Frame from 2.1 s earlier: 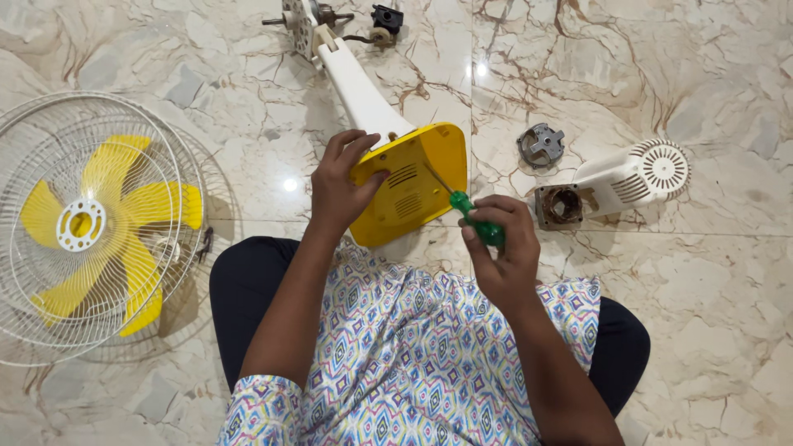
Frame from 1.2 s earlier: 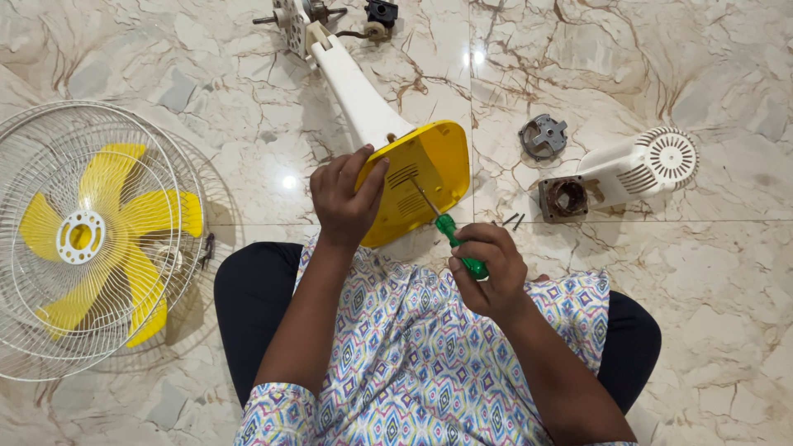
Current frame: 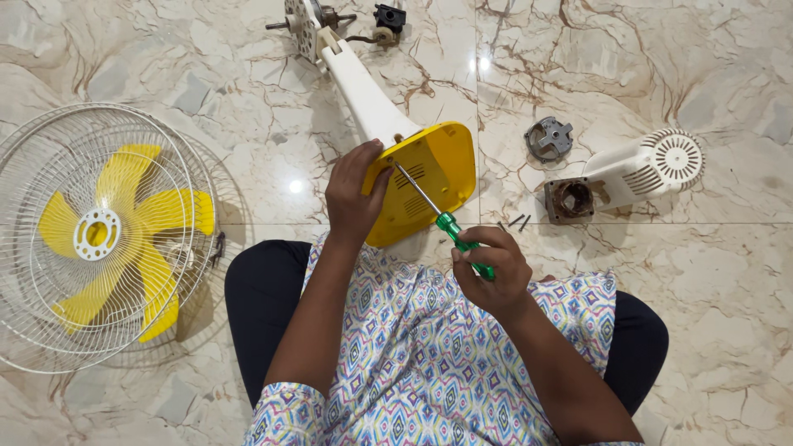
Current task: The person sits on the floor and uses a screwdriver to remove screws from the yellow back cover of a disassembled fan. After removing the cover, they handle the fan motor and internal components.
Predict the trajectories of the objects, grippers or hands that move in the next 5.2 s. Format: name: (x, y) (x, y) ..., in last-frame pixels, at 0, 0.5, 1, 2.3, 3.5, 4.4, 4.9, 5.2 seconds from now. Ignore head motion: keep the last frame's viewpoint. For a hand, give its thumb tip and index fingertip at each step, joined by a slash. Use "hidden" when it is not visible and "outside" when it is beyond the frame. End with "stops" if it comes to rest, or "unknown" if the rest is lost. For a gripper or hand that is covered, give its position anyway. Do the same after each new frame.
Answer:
green-handled screwdriver: (446, 222) (441, 222) (440, 222) (425, 231) (435, 229) (439, 218) (458, 214) (487, 206)
left hand: (388, 169)/(377, 146) (388, 169)/(378, 149) (388, 170)/(379, 149) (386, 172)/(378, 151) (385, 173)/(376, 152) (387, 172)/(385, 158) (388, 168)/(382, 162) (396, 173)/(390, 167)
right hand: (454, 249)/(472, 251) (449, 247)/(466, 251) (449, 248)/(465, 251) (430, 272)/(436, 257) (442, 250)/(446, 232) (440, 234)/(450, 216) (463, 231)/(471, 216) (493, 223)/(505, 207)

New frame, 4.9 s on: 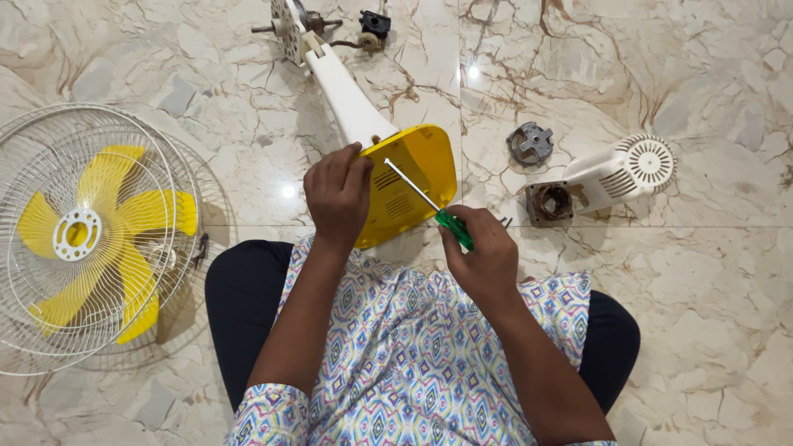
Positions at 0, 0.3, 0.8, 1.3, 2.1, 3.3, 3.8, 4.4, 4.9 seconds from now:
green-handled screwdriver: (437, 211) (474, 205) (580, 185) (524, 244) (477, 239) (472, 263) (503, 288) stops
yellow plastic fan base cover: (401, 185) (407, 188) (416, 189) (416, 189) (402, 187) (386, 202) (400, 212) (390, 214) (636, 182)
white fan stand with motor head: (342, 92) (340, 94) (352, 86) (352, 86) (352, 86) (336, 95) (347, 91) (350, 111) (350, 111)
left hand: (370, 166)/(364, 160) (377, 171)/(371, 165) (454, 255)/(464, 245) (452, 253)/(453, 245) (350, 209)/(329, 199) (352, 208)/(346, 187) (349, 209)/(345, 191) (317, 196)/(323, 187) (335, 196)/(338, 185)
right hand: (443, 227)/(449, 211) (470, 218)/(481, 202) (550, 194)/(572, 177) (508, 241)/(511, 224) (499, 236)/(487, 227) (495, 255)/(496, 242) (399, 244)/(434, 190) (446, 216)/(448, 197) (632, 253)/(678, 207)

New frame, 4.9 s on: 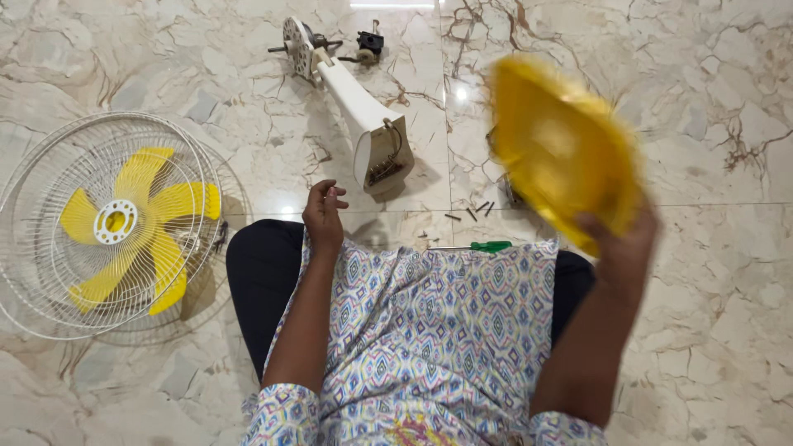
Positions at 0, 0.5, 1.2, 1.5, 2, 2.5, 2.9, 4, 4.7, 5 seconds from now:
yellow plastic fan base cover: (564, 151) (670, 285) (623, 271) (600, 265) (592, 266) stops
white fan stand with motor head: (351, 99) (351, 99) (351, 99) (351, 99) (351, 99) (351, 99) (330, 115) (360, 171) (366, 170) (371, 170)
left hand: (332, 190)/(335, 182) (353, 204)/(351, 199) (359, 214)/(351, 202) (336, 212)/(332, 202) (325, 208)/(324, 201) (326, 202)/(330, 199) (325, 201)/(328, 198) (376, 187)/(364, 184) (378, 189)/(365, 180) (380, 192)/(365, 177)
right hand: (575, 217)/(608, 180) (613, 299)/(660, 309) (591, 282)/(613, 281) (580, 273)/(594, 269) (559, 278)/(578, 277) (425, 150)/(435, 136) (362, 169)/(381, 152) (381, 229)/(385, 210) (387, 250)/(391, 205) (394, 271)/(386, 206)

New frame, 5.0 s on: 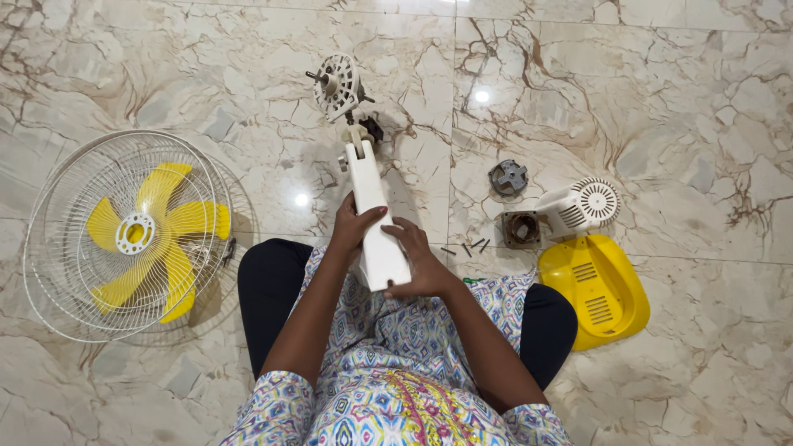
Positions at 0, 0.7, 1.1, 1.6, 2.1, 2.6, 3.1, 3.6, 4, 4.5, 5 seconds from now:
white fan stand with motor head: (369, 198) (408, 243) (424, 282) (438, 269) (412, 243) (357, 215) (354, 226) (354, 226) (351, 229) (347, 232) (347, 238)
left hand: (382, 211)/(370, 191) (402, 282)/(408, 228) (411, 326)/(434, 264) (435, 309)/(440, 254) (405, 270)/(422, 222) (353, 226)/(367, 201) (348, 236)/(358, 215) (349, 232)/(356, 213) (356, 243)/(357, 216) (355, 252)/(349, 214) (363, 266)/(348, 220)
right hand: (387, 296)/(385, 229) (510, 195)/(496, 182) (602, 202)/(582, 173) (596, 215)/(605, 209) (596, 224)/(605, 224) (481, 218)/(485, 213) (454, 220)/(460, 213) (460, 211)/(462, 202) (457, 212)/(458, 204) (441, 234)/(448, 199) (441, 219)/(448, 193)

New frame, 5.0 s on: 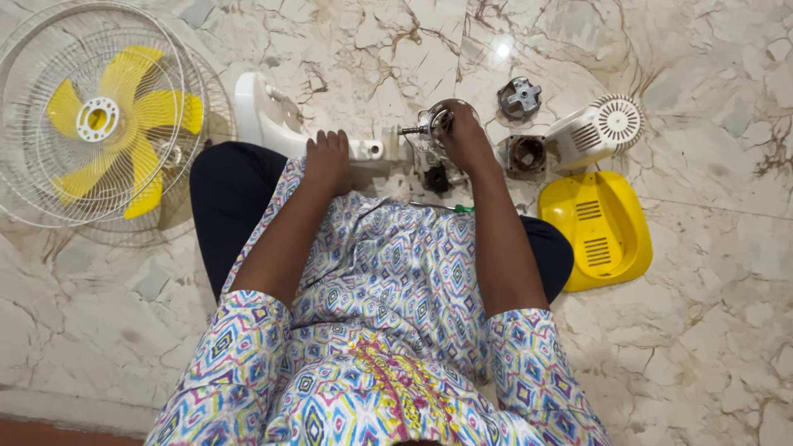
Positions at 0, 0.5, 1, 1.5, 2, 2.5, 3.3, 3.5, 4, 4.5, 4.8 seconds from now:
white fan stand with motor head: (337, 150) (343, 155) (337, 150) (336, 152) (334, 127) (303, 118) (293, 107) (292, 105) (290, 110) (292, 114) (294, 116)
left hand: (351, 180)/(339, 130) (347, 170)/(342, 148) (352, 171)/(344, 148) (358, 173)/(360, 141) (344, 139)/(355, 115) (407, 157)/(396, 105) (414, 155)/(412, 107) (413, 155)/(410, 108) (409, 168)/(411, 111) (408, 171)/(413, 129) (408, 170)/(411, 132)
right hand: (436, 134)/(446, 105) (441, 136)/(454, 105) (436, 140)/(450, 110) (438, 137)/(450, 109) (436, 142)/(453, 119) (409, 143)/(423, 120) (394, 144)/(404, 121) (391, 143)/(402, 120) (392, 142)/(412, 116) (393, 141)/(419, 116) (395, 141)/(418, 115)

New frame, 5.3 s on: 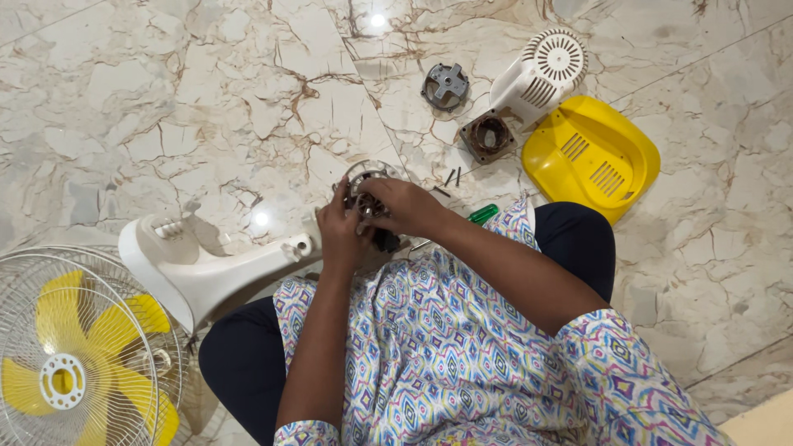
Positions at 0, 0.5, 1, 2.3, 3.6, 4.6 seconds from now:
white fan stand with motor head: (253, 264) (254, 267) (256, 265) (256, 264) (272, 271) (271, 270)
square motor stator with copper windings: (488, 136) (488, 136) (488, 136) (482, 135) (415, 169) (374, 189)
left hand: (371, 228)/(365, 201) (370, 228)/(363, 204) (374, 220)/(356, 194) (377, 217)/(344, 188) (380, 218)/(349, 182) (384, 220)/(354, 192)
right hand: (370, 222)/(362, 187) (370, 222)/(360, 185) (373, 216)/(365, 178) (475, 166)/(509, 109) (411, 202)/(439, 144) (380, 213)/(386, 167)

